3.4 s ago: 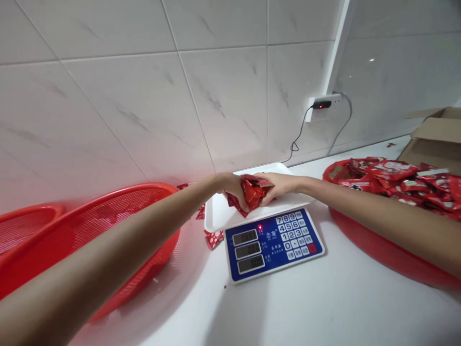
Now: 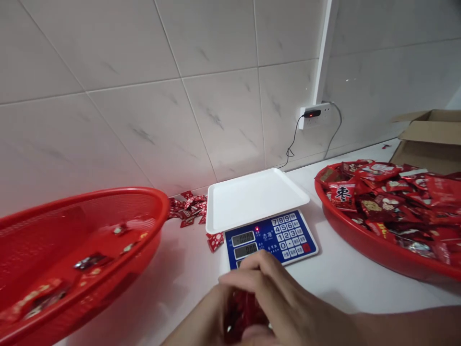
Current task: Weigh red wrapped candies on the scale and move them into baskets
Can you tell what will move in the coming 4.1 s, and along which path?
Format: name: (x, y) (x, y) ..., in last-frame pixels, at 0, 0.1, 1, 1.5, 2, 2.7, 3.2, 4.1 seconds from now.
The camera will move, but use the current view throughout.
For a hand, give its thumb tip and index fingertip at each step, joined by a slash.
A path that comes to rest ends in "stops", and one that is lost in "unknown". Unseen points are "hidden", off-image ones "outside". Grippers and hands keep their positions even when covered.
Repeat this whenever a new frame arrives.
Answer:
bunch of red wrapped candies: (243, 313) (250, 271) hidden hidden hidden hidden hidden hidden
bunch of red wrapped candies: hidden hidden (347, 203) (361, 175) (254, 191) (251, 196) stops
red plastic mesh basket: (79, 258) (79, 258) (109, 273) (127, 283) stops
right hand: outside/(209, 289) (276, 309)/(241, 241) (350, 218)/(329, 201) (354, 187)/(343, 171) (254, 204)/(244, 178) (356, 204)/(349, 199) (349, 211)/(348, 205) (256, 178)/(255, 170)

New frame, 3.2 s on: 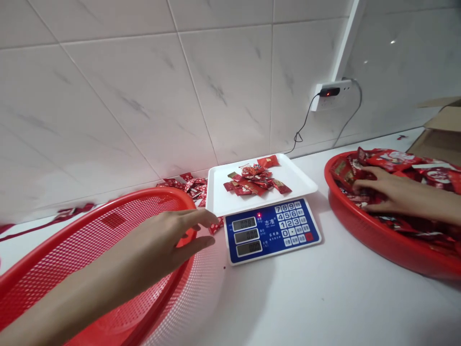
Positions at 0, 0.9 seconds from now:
left hand: (212, 230)/(216, 226) (198, 239)/(206, 230)
right hand: (358, 201)/(356, 196) (262, 161)/(260, 152)

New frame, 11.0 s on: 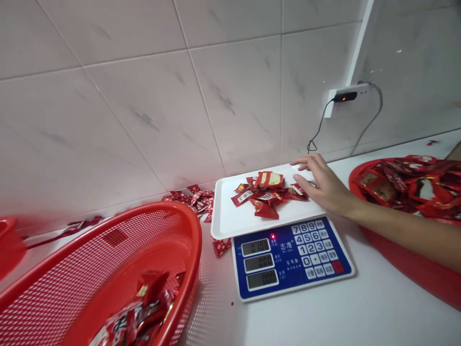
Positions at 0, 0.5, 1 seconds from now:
right hand: (295, 176)/(290, 168) (288, 172)/(289, 164) (299, 228)/(274, 171)

